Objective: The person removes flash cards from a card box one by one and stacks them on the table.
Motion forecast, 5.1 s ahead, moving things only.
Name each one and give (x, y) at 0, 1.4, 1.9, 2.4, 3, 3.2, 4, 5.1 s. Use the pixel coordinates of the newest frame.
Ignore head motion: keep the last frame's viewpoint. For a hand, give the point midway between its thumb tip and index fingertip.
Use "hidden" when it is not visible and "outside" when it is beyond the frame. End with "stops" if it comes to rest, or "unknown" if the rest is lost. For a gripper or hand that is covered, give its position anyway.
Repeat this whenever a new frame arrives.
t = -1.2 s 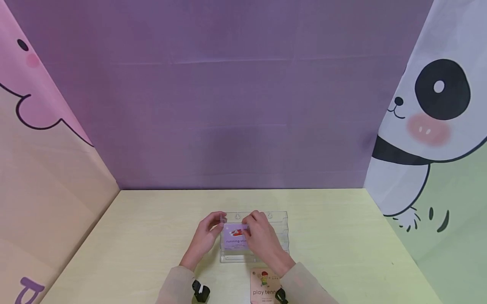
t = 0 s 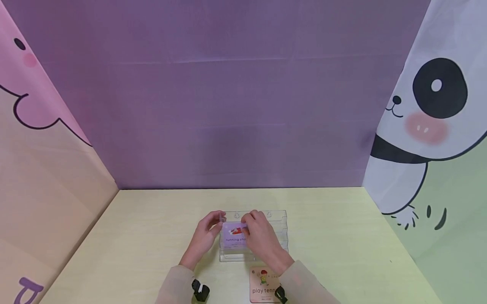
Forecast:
purple running shoes flash card: (237, 235) (239, 228) (241, 227) (245, 228) (248, 229) (250, 229) (254, 233) (260, 237)
right hand: (236, 224) (238, 218) (240, 217) (244, 216) (248, 217) (250, 218) (254, 222) (260, 225)

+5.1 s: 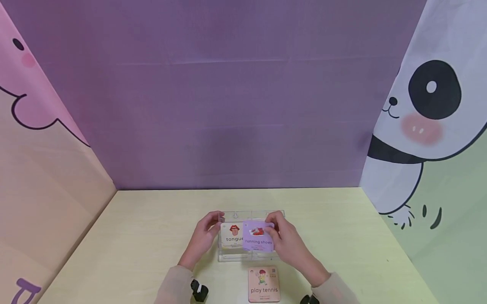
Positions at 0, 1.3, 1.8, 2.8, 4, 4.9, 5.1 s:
purple running shoes flash card: (258, 236) (263, 248) (263, 255) (263, 264) (264, 277) (263, 284) (263, 284)
right hand: (258, 225) (264, 234) (263, 239) (262, 247) (261, 259) (260, 265) (261, 266)

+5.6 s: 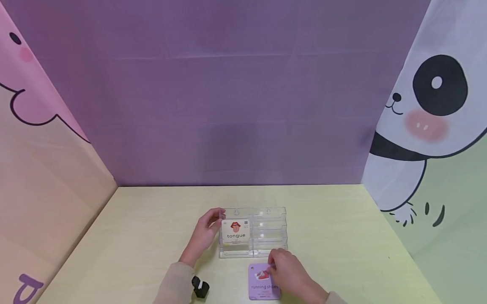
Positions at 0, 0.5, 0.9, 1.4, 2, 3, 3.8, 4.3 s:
right hand: (261, 264) (260, 265) (261, 266) (260, 261) (256, 248) (251, 229) (244, 221) (241, 220)

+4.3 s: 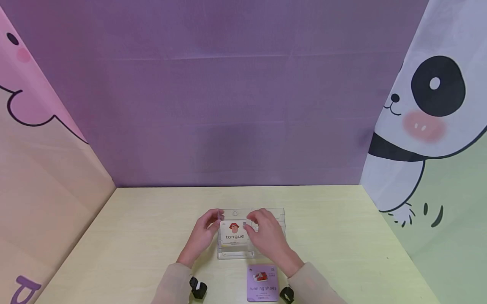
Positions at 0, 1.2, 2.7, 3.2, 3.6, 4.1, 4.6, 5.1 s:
white tongue flash card: (234, 233) (234, 233) (236, 233) (237, 230) (237, 228) (238, 224) (240, 224) (243, 225)

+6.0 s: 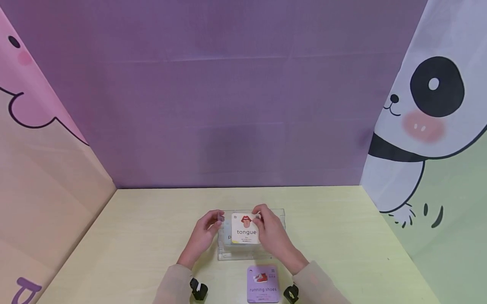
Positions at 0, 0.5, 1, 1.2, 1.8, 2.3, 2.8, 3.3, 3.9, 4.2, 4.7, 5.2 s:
white tongue flash card: (246, 229) (248, 230) (249, 233) (250, 235) (255, 240) (258, 246) (262, 251) (264, 256) (263, 260) (264, 262) (264, 266) (264, 268)
right hand: (247, 215) (249, 216) (251, 220) (252, 221) (257, 225) (259, 230) (263, 236) (264, 240) (264, 244) (263, 245) (263, 249) (262, 251)

